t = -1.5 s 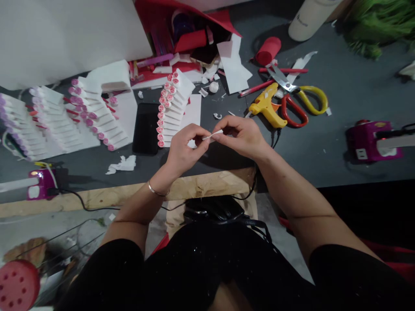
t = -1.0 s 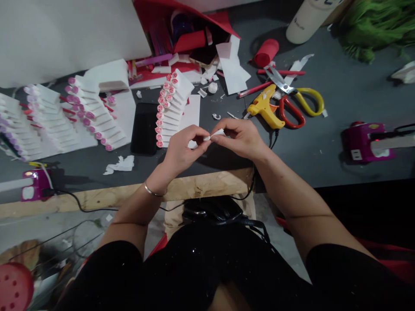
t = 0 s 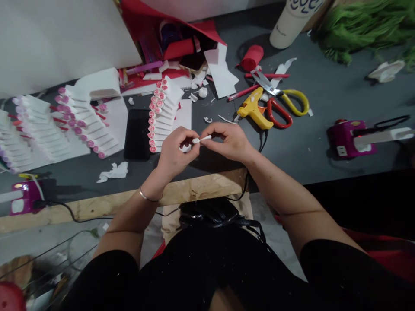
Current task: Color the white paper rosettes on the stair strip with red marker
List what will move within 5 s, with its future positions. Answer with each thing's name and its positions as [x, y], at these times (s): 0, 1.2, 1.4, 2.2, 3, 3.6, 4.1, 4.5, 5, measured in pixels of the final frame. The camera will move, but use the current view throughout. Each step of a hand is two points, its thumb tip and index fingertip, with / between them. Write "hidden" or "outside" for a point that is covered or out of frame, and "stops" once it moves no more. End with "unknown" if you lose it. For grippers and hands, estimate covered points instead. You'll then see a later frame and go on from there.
small rolled white paper rosette: [196, 141] [195, 144] [192, 142] [198, 135] [198, 133] [199, 135] [197, 130] [199, 135] [201, 139]
yellow hot glue gun: [254, 107] [254, 107] [254, 107] [254, 107] [254, 107] [254, 107] [252, 105] [265, 105] [252, 146]
small torn white paper scrap: hidden hidden [213, 131] [207, 112] stops
left hand: [197, 144]/[198, 142] [205, 143]/[194, 148] [199, 141]/[191, 146] [202, 141]/[197, 134] [203, 143]/[197, 135] [203, 141]/[196, 135] [199, 134]/[192, 129] [200, 139]/[198, 132] [200, 146]/[203, 139]
right hand: [198, 142]/[199, 141] [195, 143]/[197, 145] [208, 131]/[206, 134] [198, 143]/[198, 136] [202, 139]/[202, 137] [201, 138]/[201, 131] [251, 116]/[256, 108] [259, 119]/[263, 110] [245, 167]/[236, 160]

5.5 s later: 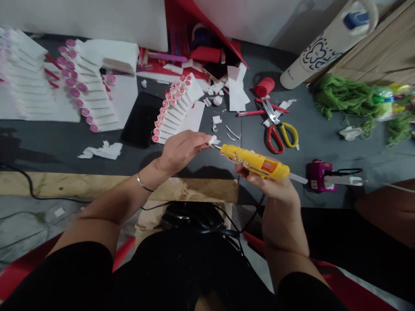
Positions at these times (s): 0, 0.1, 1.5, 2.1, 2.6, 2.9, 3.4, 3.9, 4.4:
small rolled white paper rosette: [213, 141] [214, 141] [215, 143] [211, 138] [205, 132] [206, 133] [211, 136] [212, 140] [214, 139]
yellow hot glue gun: [255, 162] [254, 162] [255, 164] [266, 141] [273, 125] [242, 133] [242, 129] stops
left hand: [210, 148]/[213, 141] [209, 148]/[214, 141] [202, 149]/[215, 144] [206, 143]/[212, 138] [208, 139]/[201, 133] [209, 139]/[202, 134] [213, 143]/[208, 137] [217, 147]/[211, 141] [217, 141]/[206, 140]
right hand: [243, 179]/[237, 174] [242, 179]/[237, 174] [239, 178]/[250, 180] unknown

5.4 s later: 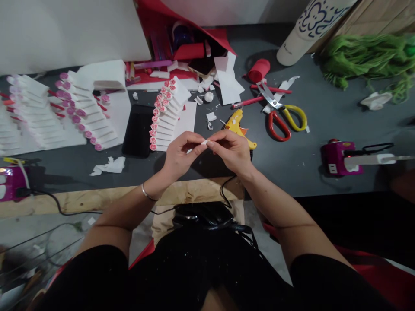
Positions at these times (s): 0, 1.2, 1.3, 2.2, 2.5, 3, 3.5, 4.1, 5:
small rolled white paper rosette: [205, 143] [203, 142] [203, 141] [195, 127] [190, 125] [193, 126] [194, 128] [190, 126] [200, 125]
scissors with red and yellow handles: [278, 108] [278, 108] [278, 108] [281, 107] [232, 143] [223, 148] stops
left hand: [209, 147]/[204, 145] [207, 144]/[203, 142] [208, 142]/[202, 142] [196, 125]/[190, 128] [191, 122]/[187, 125] [194, 125]/[191, 127] [192, 128]/[191, 128] [190, 128]/[190, 133] [195, 131]/[194, 134]
right hand: [205, 144]/[207, 144] [206, 144]/[205, 143] [204, 145]/[201, 142] [265, 128]/[280, 107] [222, 158]/[230, 135] [211, 160]/[219, 143] [210, 161]/[220, 142] [209, 158]/[221, 144] [212, 156]/[221, 146]

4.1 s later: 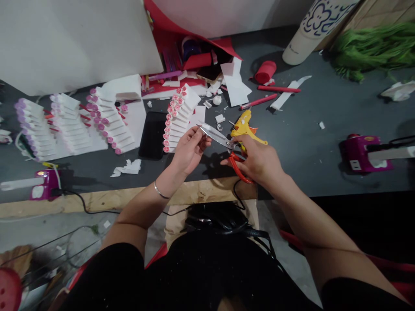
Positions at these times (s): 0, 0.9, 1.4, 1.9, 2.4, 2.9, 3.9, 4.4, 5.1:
small rolled white paper rosette: [201, 127] [211, 125] [211, 134] [213, 138] [213, 141] [213, 138] [211, 135] [208, 132] [202, 129]
yellow hot glue gun: [244, 127] [244, 127] [244, 127] [244, 127] [244, 127] [244, 127] [242, 126] [271, 110] [230, 138]
scissors with red and yellow handles: [233, 148] [233, 148] [268, 113] stops
left hand: [201, 129]/[202, 133] [206, 132]/[205, 134] [214, 131]/[208, 134] [217, 133]/[208, 139] [217, 138]/[208, 141] [217, 136]/[209, 141] [215, 135]/[206, 136] [209, 130]/[205, 132] [205, 126]/[197, 130]
right hand: [220, 157]/[231, 143] [223, 155]/[231, 145] [264, 126]/[269, 110] [221, 140]/[217, 129] [211, 141]/[212, 143] [212, 141]/[210, 138] [244, 138]/[245, 124] [251, 120]/[250, 125] [225, 152]/[221, 154]

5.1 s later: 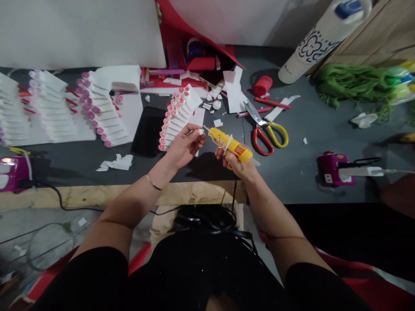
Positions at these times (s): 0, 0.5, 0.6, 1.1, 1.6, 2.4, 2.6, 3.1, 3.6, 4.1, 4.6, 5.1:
small rolled white paper rosette: [201, 131] [198, 130] [197, 129] [198, 131] [198, 130] [199, 132] [200, 132] [198, 131] [198, 130] [204, 135] [216, 153] [200, 148]
yellow hot glue gun: [230, 144] [228, 148] [227, 148] [228, 148] [229, 148] [231, 148] [229, 149] [231, 148] [230, 149] [236, 131] [234, 132] [237, 131]
left hand: [205, 129]/[197, 132] [203, 126]/[194, 131] [202, 126]/[193, 130] [204, 126]/[195, 131] [202, 125]/[194, 130] [204, 127]/[196, 131] [205, 129]/[196, 132] [203, 127]/[196, 131] [202, 126]/[195, 131] [207, 132]/[200, 135] [219, 156]/[213, 153] [203, 152]/[199, 151]
right hand: [224, 156]/[218, 158] [222, 161]/[218, 163] [220, 162]/[219, 163] [217, 159]/[224, 163] [217, 155]/[227, 161] [219, 154]/[230, 162] [217, 156]/[225, 163] [220, 154]/[231, 162] [219, 155]/[231, 162] [220, 142]/[234, 140] [231, 144]/[236, 136] [220, 147]/[215, 145]

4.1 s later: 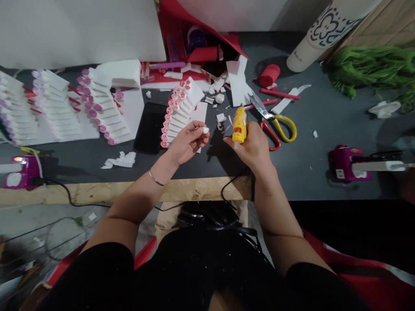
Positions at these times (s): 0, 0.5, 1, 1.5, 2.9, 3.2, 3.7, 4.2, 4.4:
small rolled white paper rosette: [206, 130] [218, 149] [202, 144] hidden [201, 110] stops
left hand: [209, 127]/[201, 130] [222, 152]/[216, 148] [205, 148]/[201, 147] [201, 147]/[205, 146] [204, 157]/[203, 147] [203, 157]/[202, 147] [204, 157]/[204, 147] [199, 153]/[203, 147] [199, 153]/[203, 145]
right hand: [223, 137]/[238, 135] [234, 139]/[240, 130] [222, 142]/[217, 140] [205, 148]/[207, 145] [206, 118]/[202, 111] [205, 116]/[202, 103] [202, 115]/[202, 101] stops

